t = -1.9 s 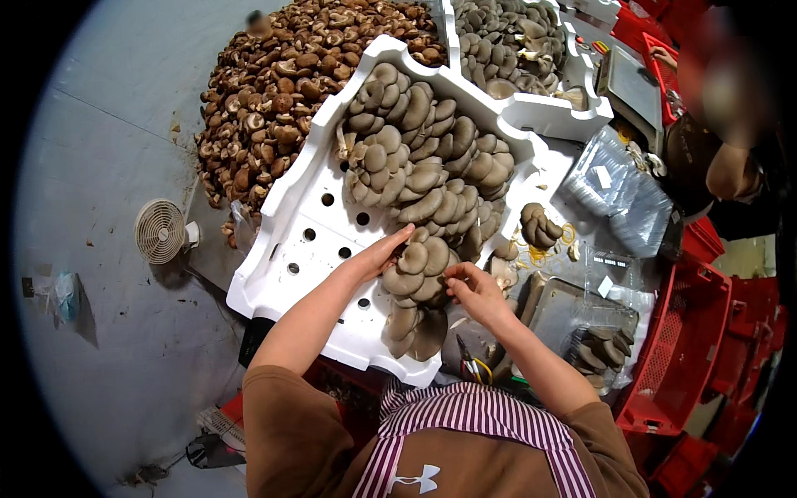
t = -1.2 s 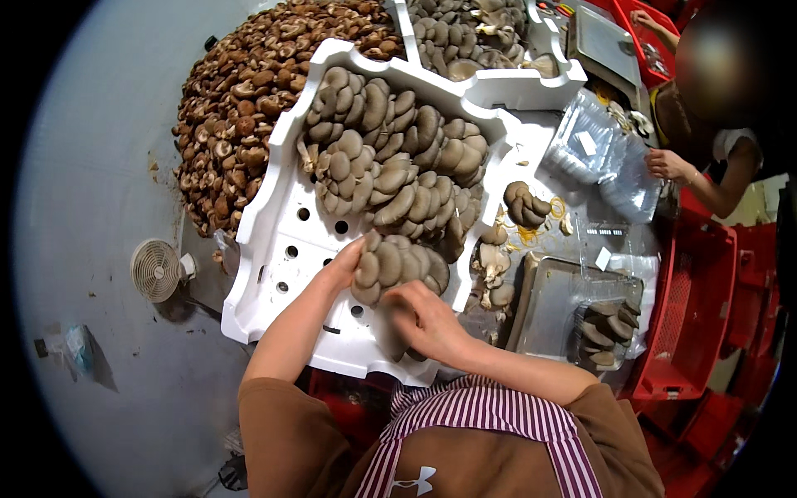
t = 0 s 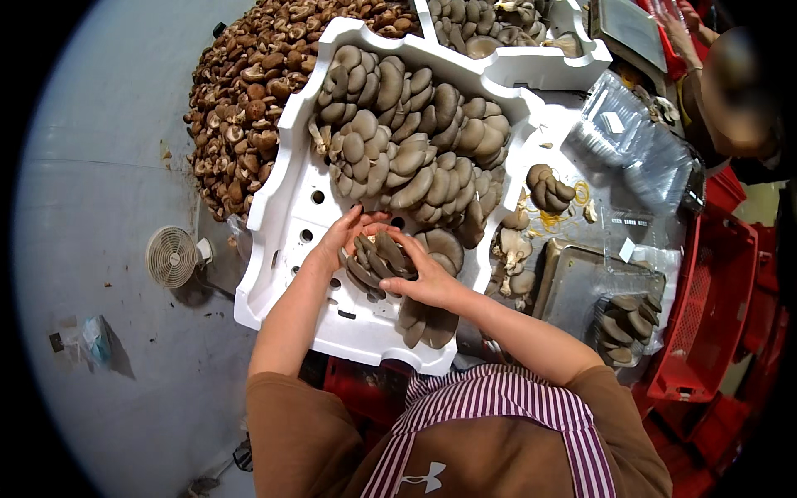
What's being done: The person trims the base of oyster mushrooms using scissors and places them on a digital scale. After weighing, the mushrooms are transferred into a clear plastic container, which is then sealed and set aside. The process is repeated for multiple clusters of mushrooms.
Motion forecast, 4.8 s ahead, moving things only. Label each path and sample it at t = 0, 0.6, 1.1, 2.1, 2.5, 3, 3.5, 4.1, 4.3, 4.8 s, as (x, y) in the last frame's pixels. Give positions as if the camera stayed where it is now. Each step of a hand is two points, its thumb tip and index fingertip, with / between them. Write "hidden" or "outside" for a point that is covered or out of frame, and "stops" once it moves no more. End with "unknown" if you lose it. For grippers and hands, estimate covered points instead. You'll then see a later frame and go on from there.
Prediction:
large grey oyster mushroom cluster: (379, 261) (374, 256) (472, 320) (486, 323) (483, 325) (492, 327) stops
small grey oyster mushroom cluster: (441, 251) (441, 251) (441, 251) (441, 251) (441, 251) (441, 251) (435, 250) (430, 257) (421, 251) (375, 261)
left hand: (358, 202)/(386, 216) (310, 202)/(360, 211) (389, 291)/(411, 277) (476, 340)/(457, 314) (483, 358)/(457, 331) (407, 251)/(400, 235) (421, 236)/(409, 219) (420, 247)/(413, 234) (405, 242)/(400, 232) (354, 279)/(375, 244)
right hand: (385, 285)/(392, 232) (395, 242)/(390, 228) (517, 300)/(477, 291) (502, 321)/(501, 310) (499, 334)/(509, 316) (508, 359)/(505, 341) (511, 355)/(509, 340) (499, 351)/(496, 338) (503, 353)/(500, 340) (492, 373)/(488, 366)

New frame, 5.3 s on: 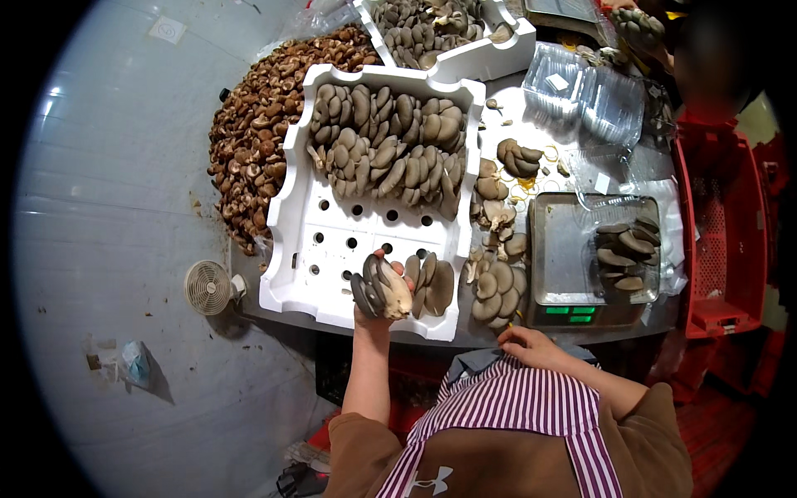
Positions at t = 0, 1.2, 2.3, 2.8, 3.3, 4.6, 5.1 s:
small grey oyster mushroom cluster: (382, 289) (457, 359) (472, 376) (489, 364) (487, 375) (502, 371) (507, 370)
scissors with red and yellow handles: hidden (511, 314) (534, 373) (553, 375) stops
left hand: (359, 279)/(379, 251) (444, 371)/(450, 340) (461, 390)/(470, 358) (478, 375)/(490, 355) (482, 390)/(486, 365) (497, 383)/(497, 366) (507, 384)/(497, 361)
right hand: (506, 348)/(503, 341) (504, 331)/(505, 326) (532, 389)/(523, 367) (540, 389)/(547, 358) (538, 380)/(539, 363) (543, 384)/(549, 369) (538, 381)/(543, 364)

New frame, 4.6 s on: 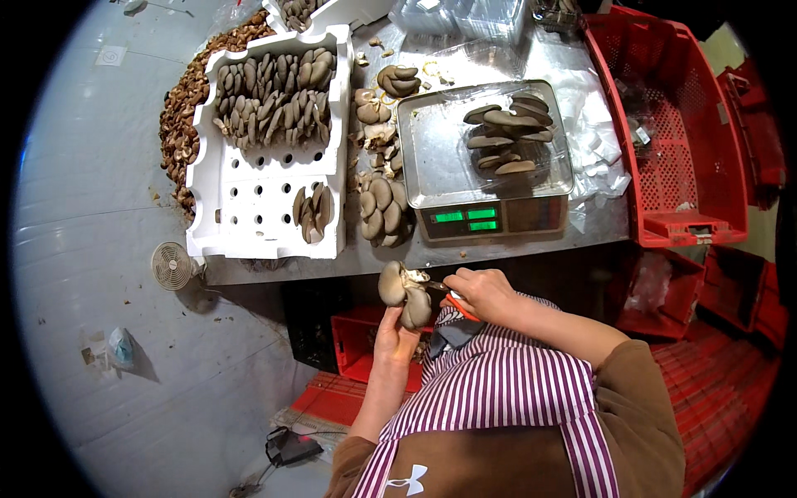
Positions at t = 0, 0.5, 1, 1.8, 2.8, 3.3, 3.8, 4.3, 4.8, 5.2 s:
small grey oyster mushroom cluster: (406, 293) (409, 290) (403, 284) (436, 291) (451, 308) (434, 308) (375, 274) (373, 173) (379, 169) (379, 169)
small oyster mushroom piece: hidden hidden hidden hidden hidden (460, 327) (472, 296) (493, 288) (528, 249) (507, 267)
scissors with red and yellow handles: (448, 293) (444, 291) (468, 285) (590, 235) stops
left hand: (398, 305)/(401, 287) (405, 303)/(397, 281) (398, 295)/(386, 276) (421, 305)/(418, 293) (427, 320)/(431, 312) (418, 317)/(413, 305) (379, 273)/(366, 257) (375, 166)/(364, 163) (378, 177)/(361, 170) (507, 273)/(502, 233)
right hand: (445, 303)/(451, 285) (440, 299)/(444, 280) (458, 294)/(469, 277) (512, 260)/(502, 248) (459, 299)/(445, 291) (458, 305)/(438, 293) (479, 288)/(462, 272) (502, 285)/(490, 272) (534, 256)/(531, 232) (514, 286)/(510, 245)

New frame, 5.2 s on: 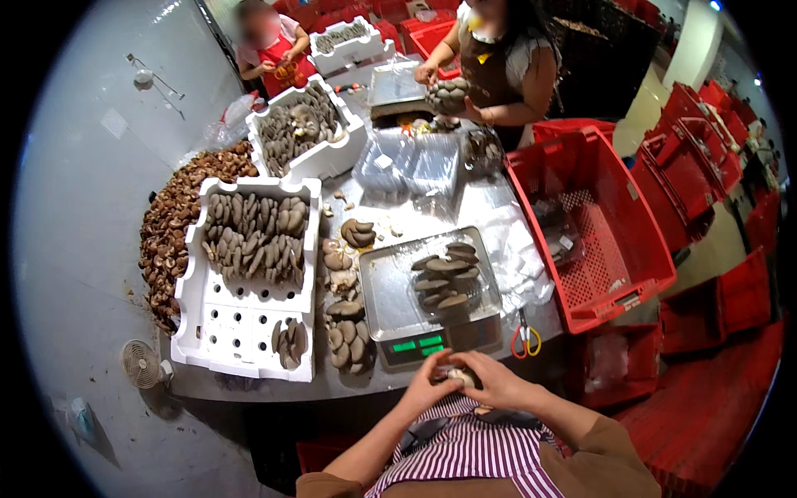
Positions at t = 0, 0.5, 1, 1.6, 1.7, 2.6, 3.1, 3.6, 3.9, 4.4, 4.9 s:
small oyster mushroom piece: (456, 376) (463, 371) (485, 303) (464, 287) stops
left hand: (457, 381)/(449, 352) (449, 369)/(451, 361) (460, 337)/(437, 310) (455, 306)/(448, 288) (455, 307)/(448, 291) (414, 346)/(411, 345) (386, 440)/(381, 440) (408, 400)/(406, 397) (404, 392)/(402, 389) (417, 372)/(421, 368) (446, 332)/(449, 324)
right hand: (463, 388)/(455, 358) (460, 387)/(469, 350) (498, 314)/(495, 293) (479, 294)/(471, 278) (479, 295)/(471, 279) (508, 303)/(508, 284) (522, 315)/(522, 308) (484, 296)/(487, 295) (474, 291)/(479, 292) (509, 345)/(513, 346) (477, 300)/(480, 296)

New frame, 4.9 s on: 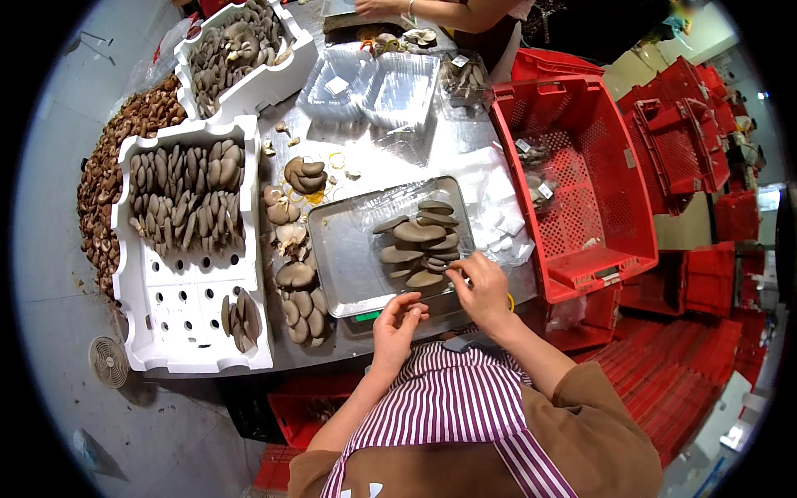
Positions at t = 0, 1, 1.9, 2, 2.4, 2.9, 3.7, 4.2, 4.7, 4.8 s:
clear plastic clamshell container of mushrooms: (418, 247) (420, 244) (410, 241) (411, 242) (416, 246) (416, 248) (413, 244) (398, 244) stops
left hand: (417, 309)/(420, 296) (418, 292)/(422, 284) (375, 293)/(419, 277) (375, 294)/(418, 278) (398, 296)/(409, 295) (394, 291)/(399, 291) (385, 289)/(387, 290) (336, 244)/(326, 233) (304, 206)/(306, 203) (333, 215)/(332, 211)
right hand: (453, 273)/(458, 268) (472, 179)/(471, 171) (420, 219)/(411, 208) (421, 235)/(413, 213) (430, 257)/(416, 221) (431, 255)/(417, 219) (468, 251)/(465, 246) (426, 316)/(427, 319) (398, 173)/(396, 175) (364, 158)/(364, 158)

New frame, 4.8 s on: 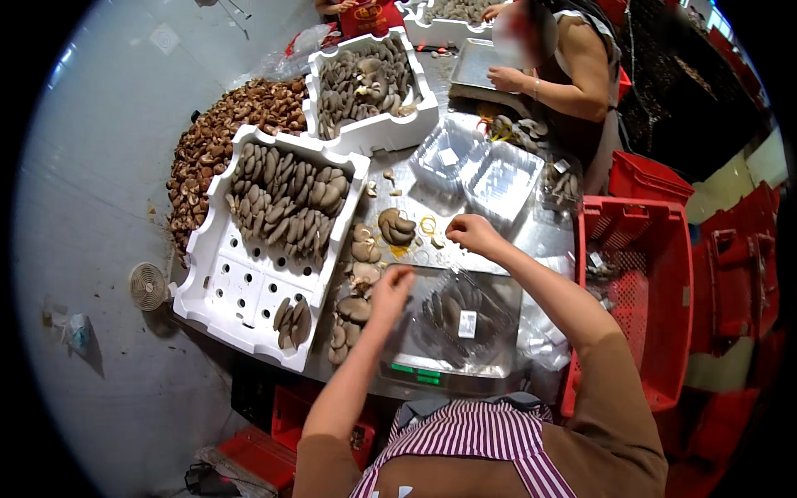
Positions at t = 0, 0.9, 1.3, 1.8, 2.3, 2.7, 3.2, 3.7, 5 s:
clear plastic clamshell container of mushrooms: (457, 320) (457, 320) (457, 320) (457, 320) (457, 320) (457, 320) (453, 320) (450, 380) (569, 196)
yellow rubber band: hidden hidden hidden (447, 218) (417, 252) (472, 292) (464, 304) (454, 361) (569, 185)
left hand: (410, 273)/(411, 269) (409, 320)/(407, 324) (403, 376)/(404, 378) (375, 351)/(376, 352) (409, 242)/(410, 246) (439, 265)/(434, 265) (440, 295)/(447, 281) (410, 366)/(425, 340) (442, 339)/(442, 323)
right hand: (454, 235)/(454, 234) (440, 210)/(443, 209) (451, 212)/(456, 206) (446, 214)/(450, 211) (422, 257)/(427, 256) (506, 328)/(529, 309) (483, 318)/(502, 322) (481, 369)/(491, 351) (585, 210)/(585, 201)

